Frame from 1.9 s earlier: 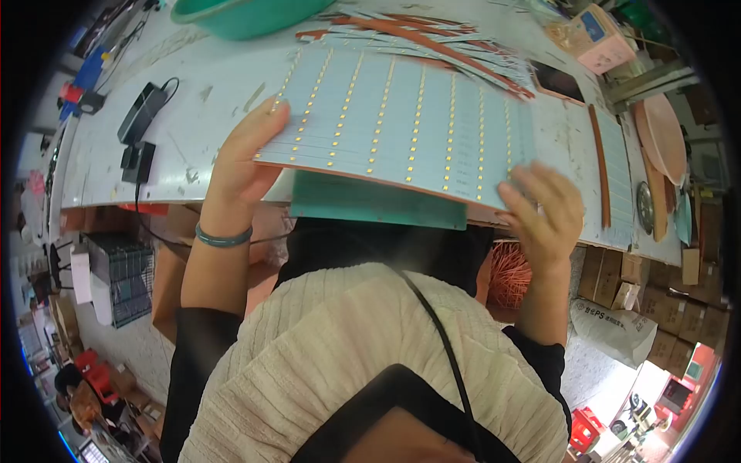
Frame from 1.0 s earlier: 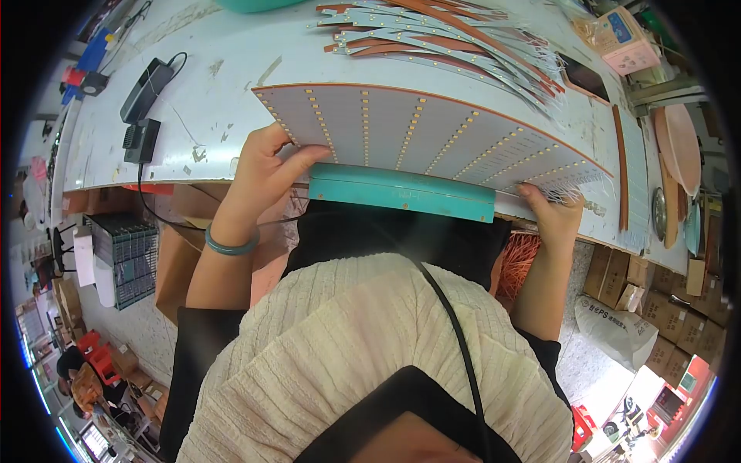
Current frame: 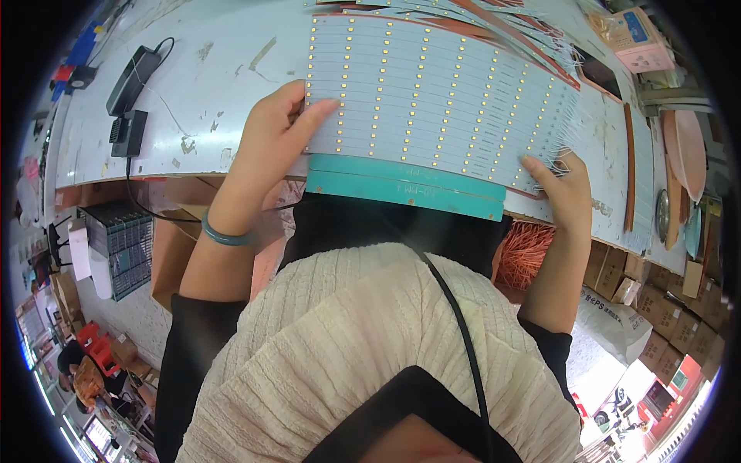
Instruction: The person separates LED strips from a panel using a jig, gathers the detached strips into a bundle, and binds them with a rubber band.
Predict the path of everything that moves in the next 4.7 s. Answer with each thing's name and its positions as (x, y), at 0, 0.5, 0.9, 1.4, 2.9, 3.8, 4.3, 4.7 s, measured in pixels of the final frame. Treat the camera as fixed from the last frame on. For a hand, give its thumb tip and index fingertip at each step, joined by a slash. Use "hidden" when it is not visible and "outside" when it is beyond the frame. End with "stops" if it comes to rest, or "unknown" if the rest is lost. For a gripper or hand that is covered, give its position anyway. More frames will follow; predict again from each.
LED strip panel: (438, 102) (441, 101) (419, 100) (419, 173) (549, 38) (415, 133) (424, 112) (427, 99)
left hand: (328, 106)/(324, 106) (322, 136)/(324, 108) (284, 122)/(308, 83) (223, 89)/(310, 64) outside (323, 149)/(326, 125) (328, 132)/(323, 108) (324, 132)/(320, 104)
right hand: (523, 160)/(531, 156) (525, 186)/(539, 163) (519, 183)/(530, 160) (522, 204)/(532, 176) (555, 176)/(573, 158) (516, 196)/(534, 174) (521, 175)/(528, 163) (514, 184)/(520, 170)

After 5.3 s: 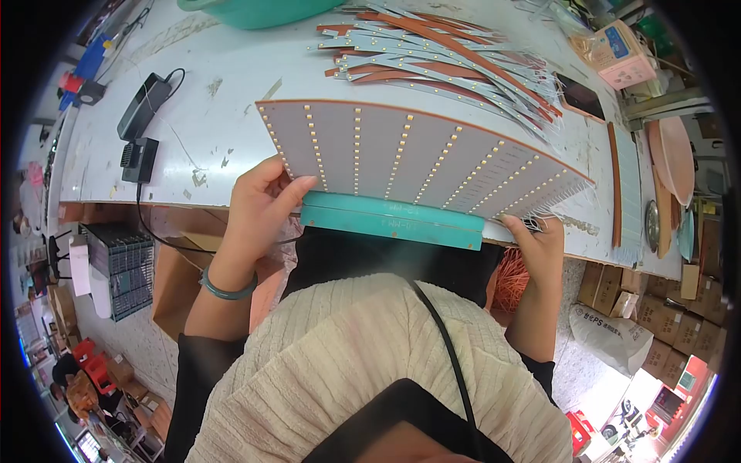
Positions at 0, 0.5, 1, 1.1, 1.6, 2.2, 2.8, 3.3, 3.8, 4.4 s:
LED strip panel: (419, 160) (485, 49) (477, 71) (448, 100) (416, 175) (421, 200) (412, 164) (405, 174) (410, 160) (487, 62)
single LED strip: hidden (448, 90) (430, 92) (426, 92) (408, 95) stops
left hand: (309, 182)/(308, 172) (342, 47)/(341, 55) (347, 69)/(345, 50) (330, 107)/(320, 94) (316, 191)/(313, 174) (307, 197)/(308, 187) (320, 176)/(322, 163) (321, 185)/(317, 175) (318, 192)/(317, 181) (357, 37)/(362, 28)
right hand: (506, 217)/(509, 204) (562, 131)/(560, 126) (562, 136)/(570, 123) (544, 178)/(559, 158) (517, 221)/(533, 200) (510, 228)/(515, 218) (511, 215)/(524, 194) (514, 220)/(523, 200) (507, 216)/(517, 191) (541, 129)/(553, 117)

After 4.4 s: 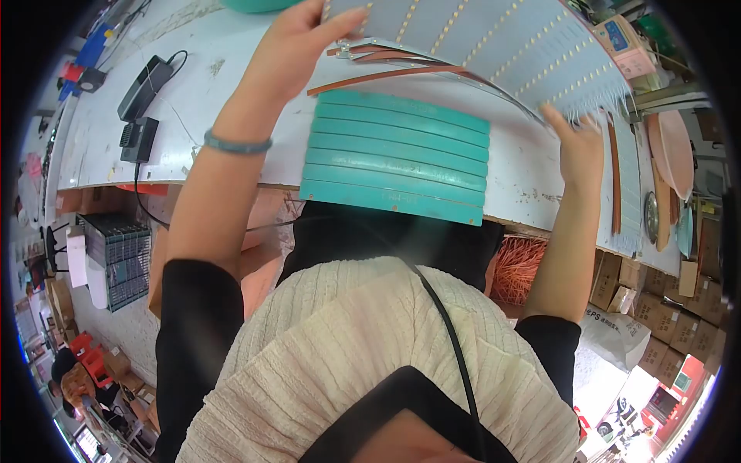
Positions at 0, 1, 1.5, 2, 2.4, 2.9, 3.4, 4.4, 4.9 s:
LED strip panel: (486, 41) (406, 154) (415, 137) (414, 145) (416, 120) (464, 62) (414, 141) (405, 159) (412, 127)
left hand: (361, 13)/(365, 7) (308, 154)/(310, 138) (314, 141)/(316, 132) (323, 151)/(322, 139) (325, 141)/(323, 139) (349, 64)/(349, 59) (311, 139)/(312, 122) (314, 161)/(315, 148) (319, 154)/(321, 137)
right hand: (540, 107)/(552, 98) (508, 202)/(521, 179) (507, 185)/(509, 170) (496, 194)/(506, 176) (496, 182)/(503, 166) (534, 150)/(543, 137) (504, 186)/(515, 172) (500, 198)/(505, 180) (498, 180)/(510, 150)

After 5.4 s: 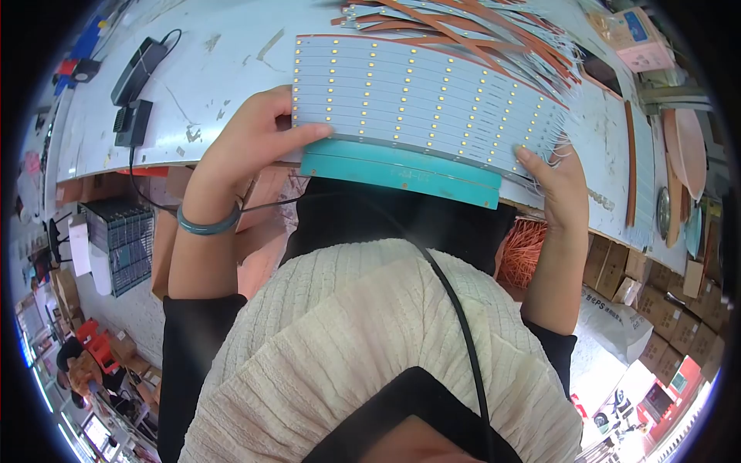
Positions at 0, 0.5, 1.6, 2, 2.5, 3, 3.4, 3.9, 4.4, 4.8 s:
LED strip panel: (428, 102) (432, 106) (559, 125) stops
single LED strip: hidden (430, 144) (341, 139) (325, 133) (357, 137) (425, 146) (435, 152) (410, 146) (403, 136) (448, 155)
single LED strip: hidden (429, 151) (341, 142) (325, 136) (357, 140) (425, 149) (435, 155) (409, 151) (395, 150) (448, 158)
left hand: (326, 132)/(326, 118) (315, 122)/(307, 115) (324, 140)/(320, 134) (306, 127)/(299, 126) (304, 129)/(299, 123) (409, 137)/(400, 132) (420, 147)/(414, 137) (475, 156)/(462, 149) (499, 163)/(486, 157) (443, 157)/(442, 146)
right hand: (516, 147)/(526, 118) (522, 139)/(528, 112) (355, 156)/(362, 137) (340, 136)/(361, 133) (415, 148)/(426, 138) (443, 151)/(454, 148) (503, 178)/(510, 172) (499, 170)/(505, 169) (522, 176)/(526, 178) (548, 174)/(550, 166)

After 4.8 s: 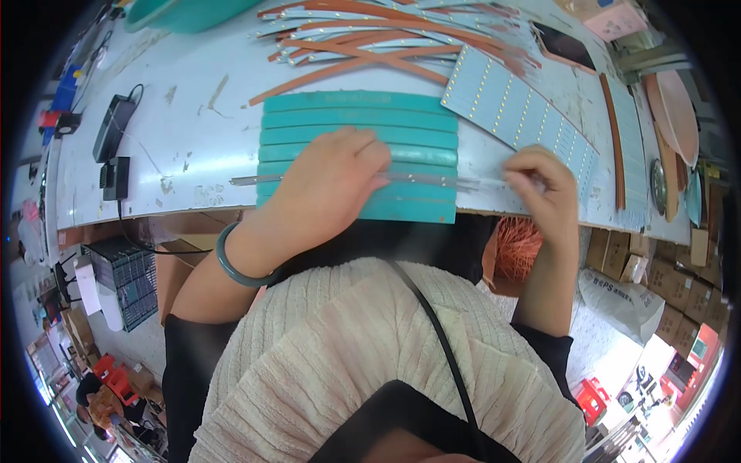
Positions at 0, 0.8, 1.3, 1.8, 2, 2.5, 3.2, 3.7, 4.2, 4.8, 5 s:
LED strip panel: (521, 113) (537, 145) (361, 157) (367, 155) (366, 153) (366, 163) (362, 134) (354, 126) (448, 2) (363, 157) (363, 176)
pile of detached LED strips: (394, 37) (412, 19) (390, 27) stops
left hand: (384, 180)/(379, 169) (381, 41)/outside (273, 172)/(277, 145) (253, 173)/(248, 159) (255, 170)/(247, 155) (245, 178)/(244, 167) (258, 158)/(257, 155) (235, 151)/(235, 133) (275, 25)/(273, 11) (260, 178)/(257, 167) (263, 187)/(263, 171)
right hand: (510, 174)/(511, 164) (570, 185)/(582, 162) (434, 173)/(437, 115) (499, 181)/(513, 159) (496, 180)/(509, 165) (484, 188)/(488, 176) (474, 163)/(481, 148) (503, 172)/(510, 160) (544, 64)/(558, 53) (487, 184)/(494, 176) (488, 194)/(491, 183)

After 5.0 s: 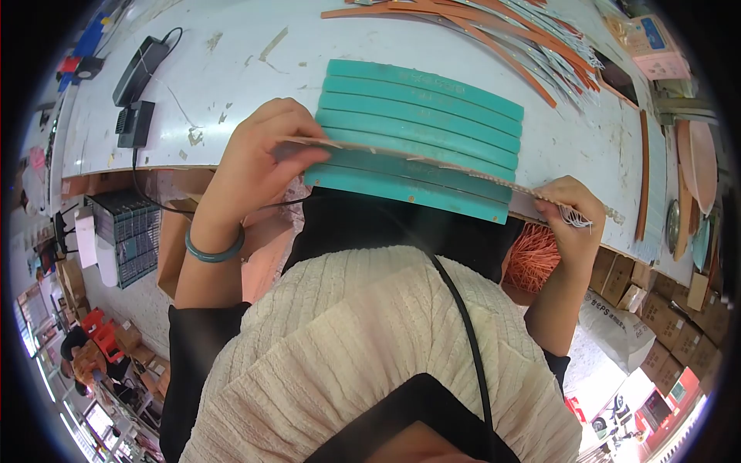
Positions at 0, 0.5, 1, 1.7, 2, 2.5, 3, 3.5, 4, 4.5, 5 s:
LED strip panel: (431, 162) (432, 148) (430, 150) (441, 178) (520, 33) (443, 141) (435, 154) (429, 151) (426, 153) (427, 155) (438, 131)
single LED strip: hidden hidden hidden hidden (504, 46) (479, 47) stops
left hand: (320, 152)/(324, 135) (321, 143)/(321, 131) (318, 149)/(320, 136) (319, 163)/(324, 146) outside (326, 133)/(324, 123) (318, 147)/(319, 135) (323, 148)/(322, 133) (325, 149)/(324, 134) (323, 152)/(323, 137) (333, 129)/(331, 122)
right hand: (539, 204)/(545, 194) (536, 193)/(544, 182) (535, 200)/(540, 184) (540, 202)/(545, 195) (607, 121)/(613, 109) (546, 195)/(556, 184) (542, 201)/(547, 192) (542, 201)/(546, 193) (540, 200)/(546, 190) (539, 198)/(542, 189) (534, 178)/(540, 165)

